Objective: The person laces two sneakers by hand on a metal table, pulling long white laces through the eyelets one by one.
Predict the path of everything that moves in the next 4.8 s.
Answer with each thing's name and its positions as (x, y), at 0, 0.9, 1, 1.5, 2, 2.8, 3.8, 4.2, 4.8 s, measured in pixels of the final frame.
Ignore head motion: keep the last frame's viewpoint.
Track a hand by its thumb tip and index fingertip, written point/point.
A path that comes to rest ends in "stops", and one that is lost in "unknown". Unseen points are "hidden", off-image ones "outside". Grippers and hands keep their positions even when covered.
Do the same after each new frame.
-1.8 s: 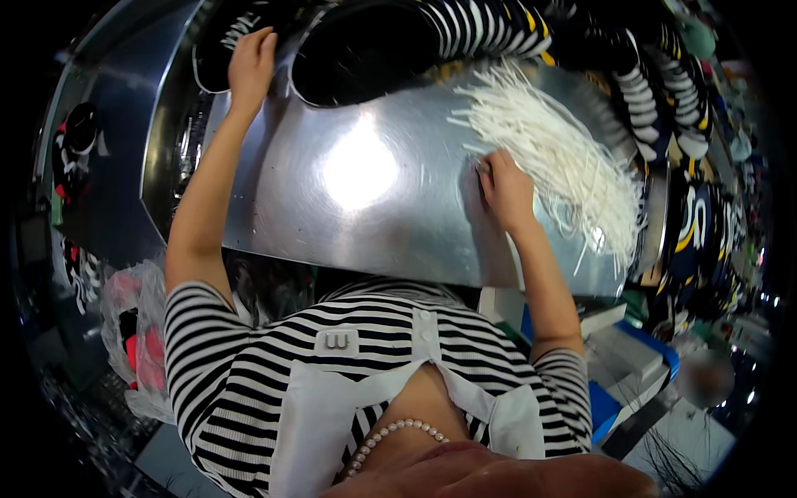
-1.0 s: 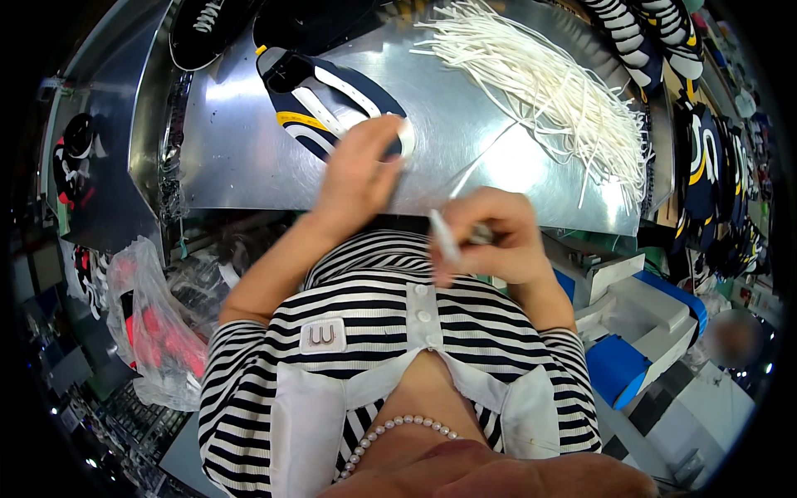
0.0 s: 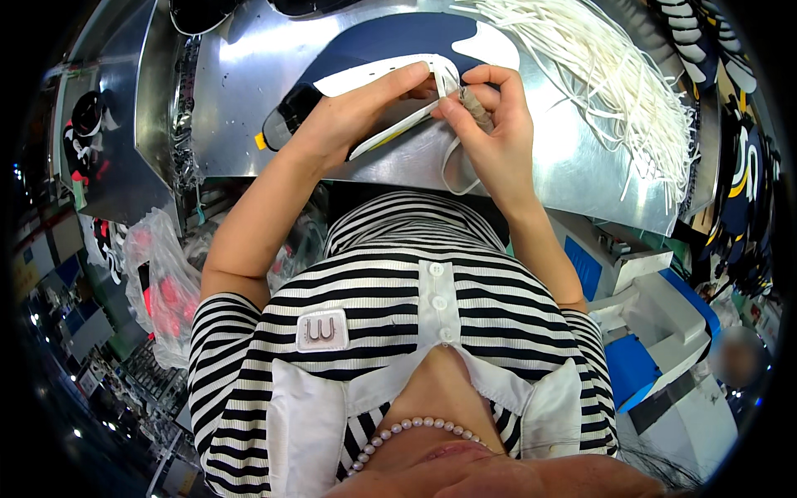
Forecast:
navy, white and yellow sneaker upper: (392, 75) (383, 117) (371, 98) (383, 77) (380, 71) outside (377, 46) (371, 93) (373, 90)
long white shoelace: (448, 168) (446, 188) (438, 186) (447, 177) (458, 167) (377, 90) (527, 35) (421, 74) (413, 62)
small lacing awl with wrapped handle: (474, 107) (509, 100) (513, 100) (534, 97) (494, 50) (482, 227) (460, 103) (447, 56) hidden
left hand: (414, 65)/(439, 82) (441, 120)/(439, 96) (432, 112)/(429, 93) (400, 77)/(415, 83) (392, 91)/(394, 85) outside (518, 141)/(538, 108) (359, 128)/(360, 98) (404, 95)/(393, 89)
right hand: (445, 102)/(465, 80) (444, 104)/(453, 100) (436, 96)/(445, 93) (534, 100)/(532, 86) (451, 53)/(476, 42) (467, 233)/(469, 224) (559, 9)/(577, 35) (413, 62)/(413, 55) (432, 74)/(439, 64)

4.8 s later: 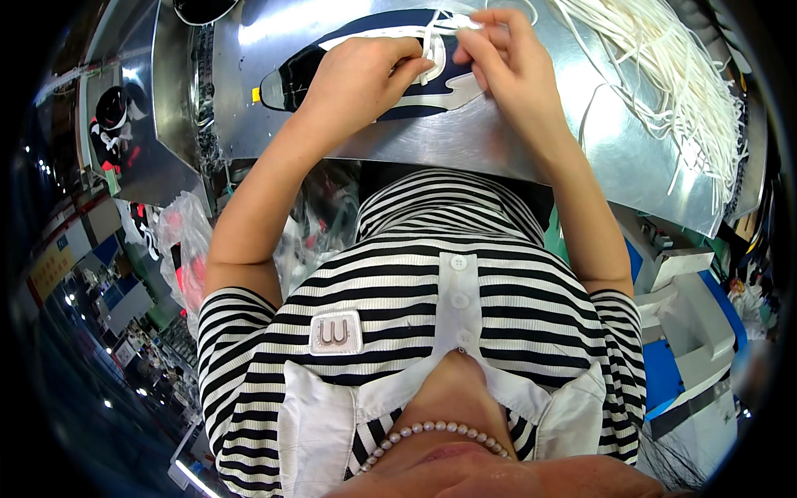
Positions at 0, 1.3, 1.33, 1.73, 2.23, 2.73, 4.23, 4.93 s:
navy, white and yellow sneaker upper: (386, 65) (376, 77) (381, 82) (340, 31) (382, 39) (391, 46) (416, 30) (421, 42)
long white shoelace: (433, 31) (492, 132) (500, 151) (423, 87) (448, 106) (454, 91) (463, 65) (463, 91)
small lacing awl with wrapped handle: hidden hidden hidden hidden (548, 56) (554, 55) (514, 32) (484, 43)
left hand: (427, 68)/(414, 61) (419, 139)/(447, 122) (422, 144)/(450, 128) (398, 91)/(418, 74) (440, 66)/(440, 78) (419, 57)/(425, 52) (466, 21)/(458, 4) (452, 41)/(444, 48)
right hand: (454, 44)/(463, 32) (471, 147)/(476, 124) (475, 152)/(478, 130) (572, 103)/(572, 96) (487, 61)/(530, 39) (505, 46)/(528, 43) (477, 32)/(473, 34) (452, 51)/(480, 21)

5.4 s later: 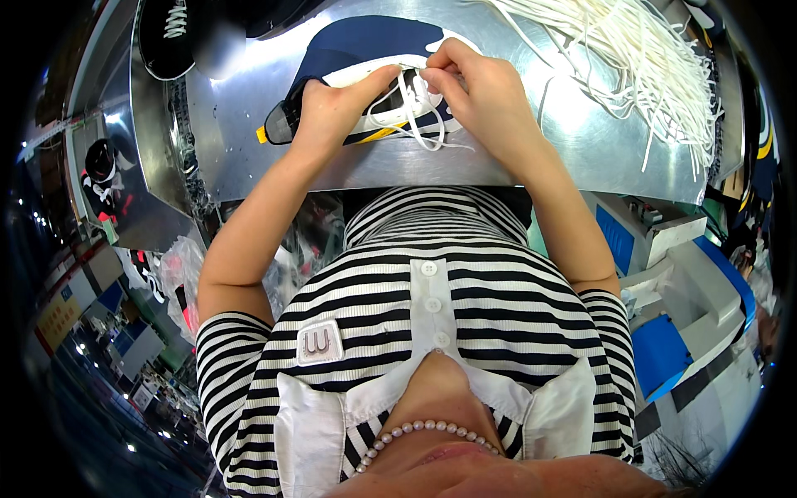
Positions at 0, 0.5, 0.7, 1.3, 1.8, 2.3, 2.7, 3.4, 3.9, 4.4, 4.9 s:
navy, white and yellow sneaker upper: (374, 77) (375, 81) (379, 76) (382, 93) (385, 102) (390, 99) (393, 95) (385, 111) (384, 127) (388, 125) (392, 113)
long white shoelace: (417, 112) (428, 111) (433, 110) (301, 62) (417, 100) (421, 97) (416, 91) (415, 136) (422, 128) (427, 128) (409, 122)
small lacing awl with wrapped handle: (430, 71) hidden hidden hidden (471, 73) (442, 127) (438, 121) (432, 111) (427, 80) (436, 89) (465, 82)
left hand: (393, 73)/(388, 76) (393, 76)/(397, 95) (406, 87)/(406, 76) (123, 157)/(117, 145) (390, 126)/(389, 117) (399, 118)/(388, 100) (411, 128)/(405, 114) (406, 149)/(403, 142) (405, 122)/(380, 77) (401, 111)/(381, 86) (395, 112)/(391, 78)
right hand: (427, 71)/(436, 73) (430, 67)/(440, 64) (436, 41)/(436, 35) (436, 33)/(441, 27) (453, 71)/(461, 51) (438, 133)/(448, 125) (419, 120)/(432, 108) (419, 120)/(407, 106) (405, 100)/(400, 89) (434, 99)/(439, 82) (418, 99)/(418, 84)

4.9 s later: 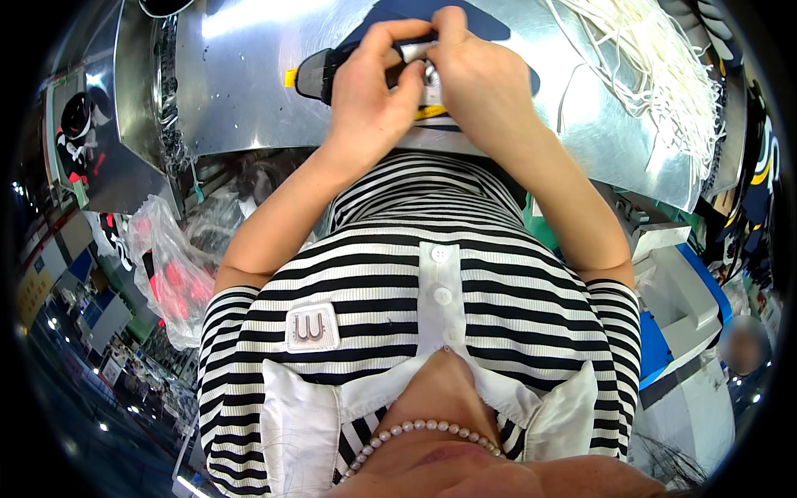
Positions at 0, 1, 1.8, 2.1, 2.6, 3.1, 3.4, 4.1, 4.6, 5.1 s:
navy, white and yellow sneaker upper: (413, 68) (422, 46) (419, 21) (424, 37) (426, 35) (425, 33) (423, 34) (413, 23) (412, 49) (425, 56)
long white shoelace: (431, 81) (475, 45) (473, 55) (493, 37) (481, 26) (486, 30) (484, 43) (463, 55) (447, 83) (517, 55)
small lacing awl with wrapped handle: (503, 49) (568, 52) (484, 125) (555, 43) (541, 6) (496, 77) (480, 73) (471, 61) (464, 52) (480, 40)
left hand: (417, 68)/(418, 32) (441, 84)/(434, 48) (443, 49)/(451, 27) (441, 52)/(442, 32) (453, 62)/(442, 34) (461, 63)/(441, 38) (458, 68)/(443, 50) (441, 65)/(434, 49) (431, 86)/(431, 77) (439, 94)/(442, 83)
right hand: (443, 59)/(448, 43) (519, 62)/(528, 48) (457, 132)/(459, 128) (516, 46)/(515, 46) (515, 1)/(520, 12) (490, 83)/(498, 78) (474, 73)/(486, 68) (543, 107)/(552, 103) (455, 63)/(455, 51) unknown

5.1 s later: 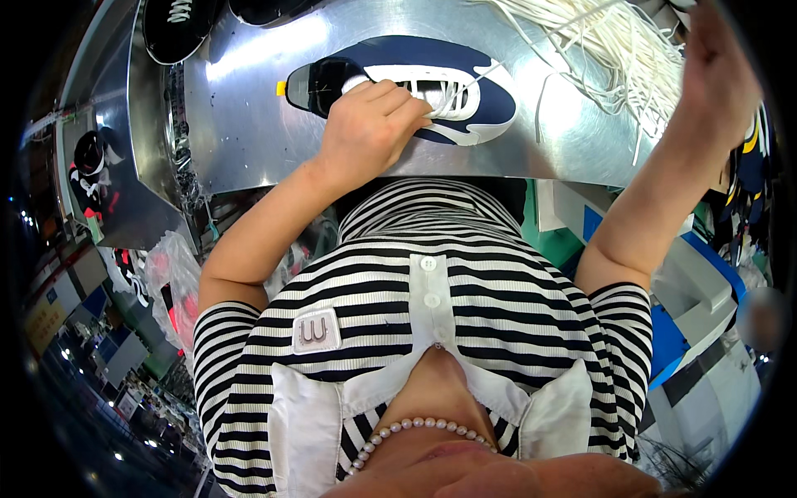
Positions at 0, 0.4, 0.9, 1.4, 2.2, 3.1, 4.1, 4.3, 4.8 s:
navy, white and yellow sneaker upper: (405, 90) (383, 95) (371, 91) (374, 84) (382, 90) (394, 71) (396, 83) (397, 80) (413, 92)
long white shoelace: (479, 77) (417, 93) (416, 94) (407, 104) (415, 88) (425, 84) (428, 75) (428, 73) (453, 94)
small lacing awl with wrapped handle: (452, 68) (462, 56) (431, 59) (450, 62) (479, 66) (465, 145) (442, 99) (445, 109) hidden
left hand: (422, 123)/(423, 112) (402, 80)/(375, 49) (409, 84)/(381, 53) (399, 91)/(392, 59) (396, 91)/(397, 55) (388, 97)/(383, 49) (414, 102)/(392, 84) (420, 100)/(401, 80) (422, 128)/(429, 103)

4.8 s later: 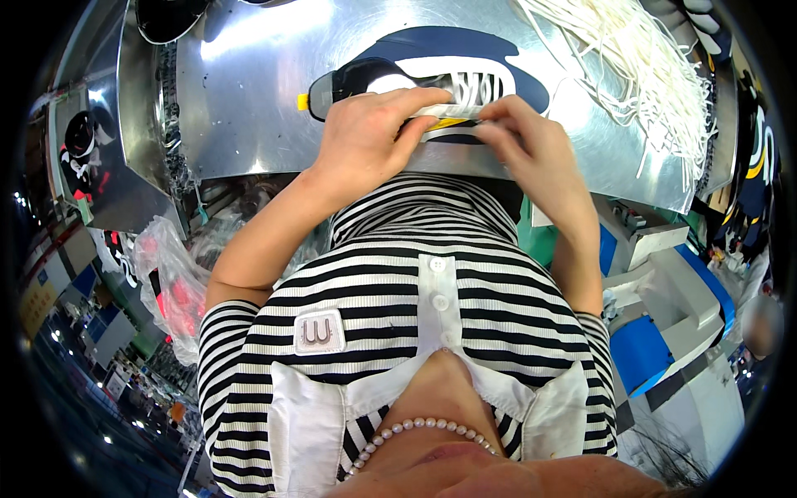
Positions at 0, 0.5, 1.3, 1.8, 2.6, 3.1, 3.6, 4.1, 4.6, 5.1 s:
navy, white and yellow sneaker upper: (426, 85) (427, 91) (129, 32) (166, 9) stops
navy, white and yellow sneaker upper: hidden hidden outside outside (363, 49) (375, 72) (367, 58) (365, 61) (355, 72) (354, 53)
long white shoelace: (471, 91) (469, 89) (144, 48) (168, 3) (168, 3) (168, 3) (168, 3) hidden hidden hidden
long white shoelace: hidden hidden (567, 94) (288, 189) (432, 132) (436, 136) (446, 148) (431, 180) (447, 165) (434, 141)
small lacing awl with wrapped handle: hidden hidden hidden (323, 160) (450, 57) (459, 44) (456, 74) (446, 77) (470, 41) (491, 13)
left hand: (429, 122)/(440, 96) (403, 128)/(407, 93) outside outside (360, 32)/(333, 34) (398, 18)/(422, 51) (400, 54)/(418, 58) (408, 71)/(413, 64) (400, 81)/(406, 67) (373, 67)/(381, 47)
right hand: (479, 129)/(488, 123) (505, 45)/(504, 39) (568, 124)/(555, 101) (312, 182)/(307, 169) (430, 58)/(425, 62) (430, 39)/(426, 43) (424, 76)/(425, 82) (438, 84)/(440, 74) (432, 59)/(441, 45) (441, 17)/(462, 4)

